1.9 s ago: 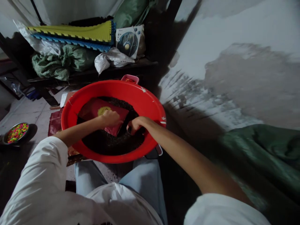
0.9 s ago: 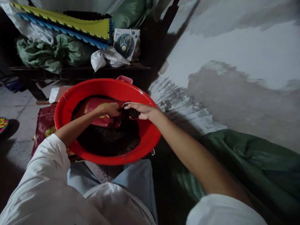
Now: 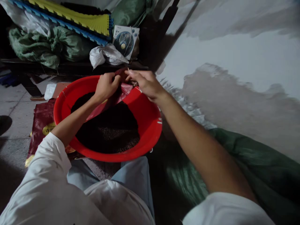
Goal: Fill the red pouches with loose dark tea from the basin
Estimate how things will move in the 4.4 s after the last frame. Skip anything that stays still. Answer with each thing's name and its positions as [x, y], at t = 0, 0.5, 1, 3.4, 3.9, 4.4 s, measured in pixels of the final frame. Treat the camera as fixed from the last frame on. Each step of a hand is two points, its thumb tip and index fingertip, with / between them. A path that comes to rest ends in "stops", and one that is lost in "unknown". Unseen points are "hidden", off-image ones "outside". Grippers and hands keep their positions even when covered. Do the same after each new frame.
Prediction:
red tea pouch with gold label: [112, 97] [121, 76] [120, 101] [116, 102] [118, 105] [121, 108]
left hand: [117, 77]/[116, 85] [113, 81]/[116, 80] [116, 91]/[116, 93] [118, 92]/[123, 91] unknown
right hand: [127, 71]/[123, 80] [121, 102]/[127, 99] unknown

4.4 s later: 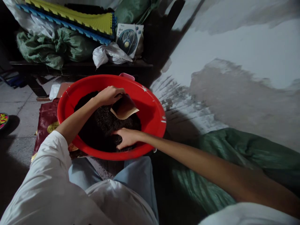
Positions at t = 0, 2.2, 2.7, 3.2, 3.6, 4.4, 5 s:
red tea pouch with gold label: [123, 106] [115, 98] [118, 103] [118, 103] [113, 100] [117, 105] [114, 102]
left hand: [120, 96]/[125, 95] [114, 88]/[120, 88] [114, 90]/[120, 89] [115, 90]/[120, 90] stops
right hand: [117, 149]/[109, 136] [119, 110]/[110, 104] unknown

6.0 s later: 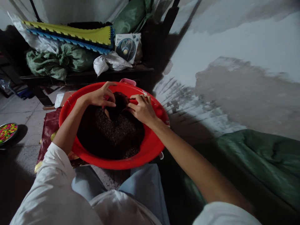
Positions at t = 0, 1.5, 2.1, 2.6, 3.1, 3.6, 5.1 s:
red tea pouch with gold label: [117, 105] [121, 80] [126, 96] [125, 111] [123, 113] [122, 114] [113, 107]
left hand: [113, 106]/[113, 103] [88, 60]/[90, 64] [109, 86]/[108, 84] [112, 84]/[108, 86] [113, 89]/[111, 88] [111, 91]/[110, 91] [105, 88]/[102, 90]
right hand: [127, 108]/[125, 107] [153, 62]/[148, 62] [141, 94]/[146, 93] [146, 87]/[149, 90] [117, 91]/[117, 88] [114, 90]/[117, 89] [126, 84]/[126, 85]

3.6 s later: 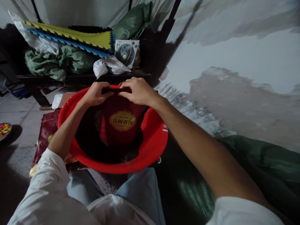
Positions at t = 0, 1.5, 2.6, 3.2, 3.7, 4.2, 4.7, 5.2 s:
red tea pouch with gold label: [122, 117] [113, 110] [111, 115] [113, 112] [113, 110] [112, 109] [113, 106] [112, 105]
left hand: [112, 94]/[111, 94] [106, 91]/[103, 92] [115, 94]/[114, 97] [113, 91]/[112, 92] [110, 89]/[108, 90] [101, 88]/[99, 87] [101, 84]/[96, 84] [95, 85]/[92, 83]
right hand: [115, 93]/[118, 92] [128, 88]/[126, 89] [125, 96]/[123, 95] [127, 90]/[122, 90] [126, 87]/[124, 86] [128, 86]/[125, 84] [132, 83]/[130, 82] [133, 83]/[132, 81]

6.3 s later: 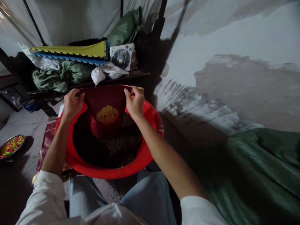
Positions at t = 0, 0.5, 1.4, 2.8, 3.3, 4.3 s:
left hand: [83, 95]/[82, 96] [98, 97]/[92, 89] [104, 100]/[104, 96] [118, 117]/[122, 111] [121, 121]/[121, 112] [121, 120]/[120, 113]
right hand: [125, 89]/[125, 89] [119, 94]/[118, 91] [117, 94]/[116, 93] [119, 93]/[117, 91] stops

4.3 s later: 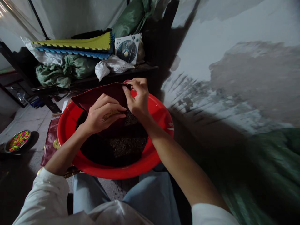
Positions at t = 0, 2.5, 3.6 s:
red tea pouch with gold label: [106, 108] [37, 202] hidden
left hand: [126, 118]/[125, 109] [22, 199]/[20, 205] unknown
right hand: [123, 87]/[122, 85] [102, 147]/[100, 129] unknown

